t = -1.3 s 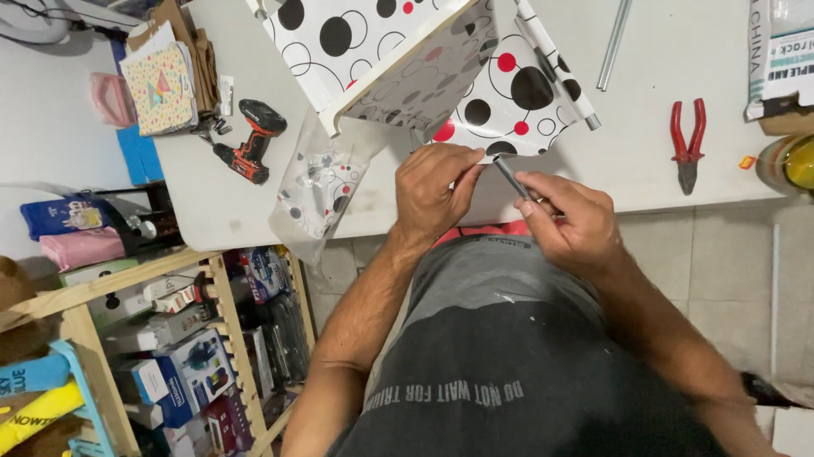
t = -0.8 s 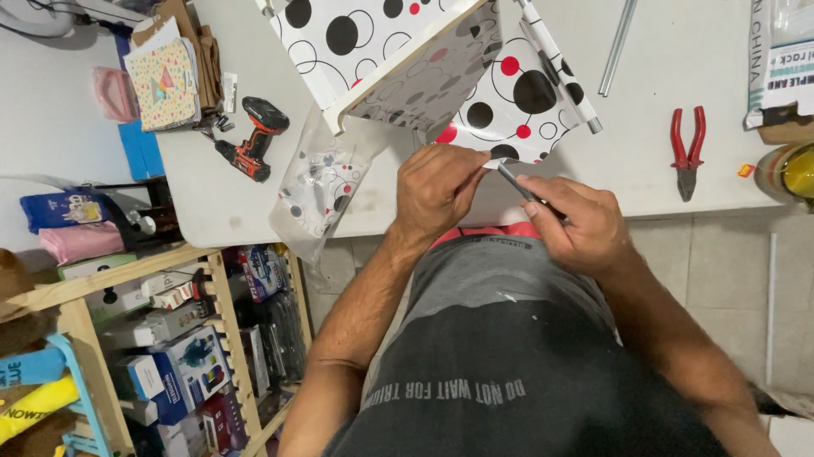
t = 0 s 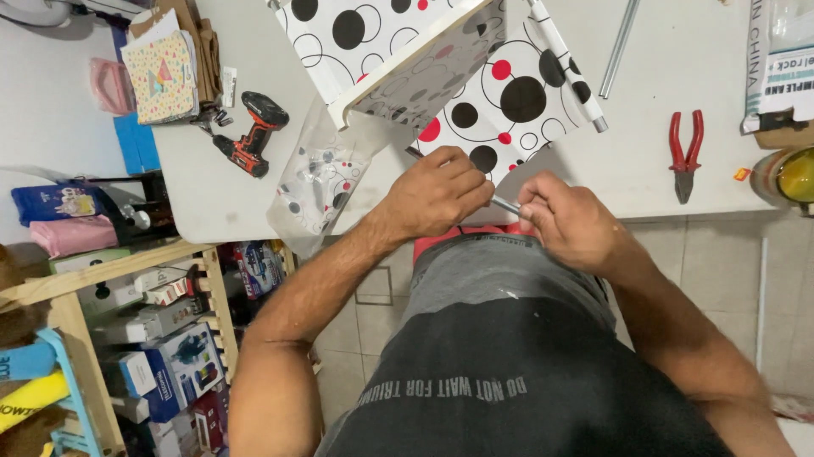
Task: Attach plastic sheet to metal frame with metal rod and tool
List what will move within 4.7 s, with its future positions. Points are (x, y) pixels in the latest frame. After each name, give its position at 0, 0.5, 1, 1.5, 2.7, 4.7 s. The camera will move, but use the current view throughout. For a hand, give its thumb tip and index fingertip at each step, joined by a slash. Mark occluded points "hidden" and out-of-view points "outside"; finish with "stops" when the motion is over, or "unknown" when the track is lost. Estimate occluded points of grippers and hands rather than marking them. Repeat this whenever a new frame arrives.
short grey metal rod: (506, 204) (504, 218) (472, 209) (444, 200) (418, 198) (388, 208)
polka-dot plastic sheet: (506, 104) (502, 106) (501, 111) (504, 124) (476, 136) (465, 130)
white rack frame with polka-dot shelves: (397, 53) (397, 53) (398, 53) (416, 39) (368, 58) outside
left hand: (490, 197)/(486, 190) (498, 214)/(491, 205) (488, 221)/(485, 211) (393, 173)/(409, 166) (314, 144)/(319, 101) outside
right hand: (522, 211)/(521, 206) (517, 229)/(522, 239) (490, 222)/(497, 244) (471, 228)/(461, 238) (430, 213)/(430, 243) (597, 146)/(575, 160)

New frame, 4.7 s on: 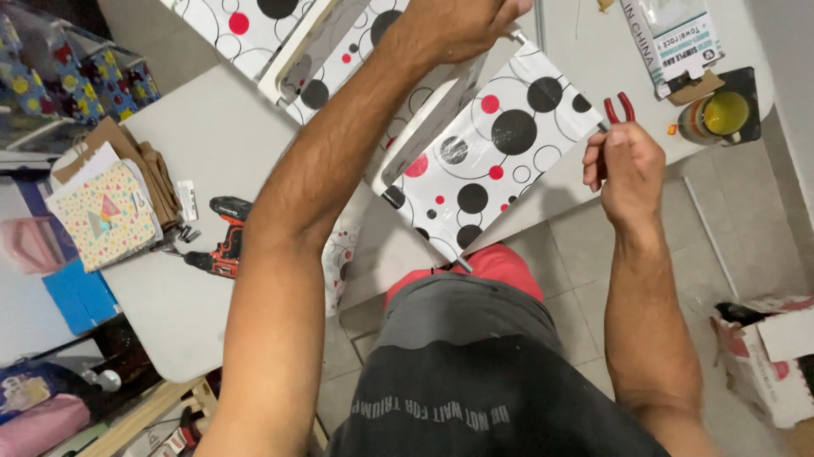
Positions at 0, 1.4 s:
short grey metal rod: (439, 246) (494, 234)
polka-dot plastic sheet: (490, 152) (525, 131)
white rack frame with polka-dot shelves: (350, 63) (333, 67)
left hand: (524, 2)/(495, 21) outside/(485, 19)
right hand: (614, 128)/(593, 146) (646, 112)/(608, 113)

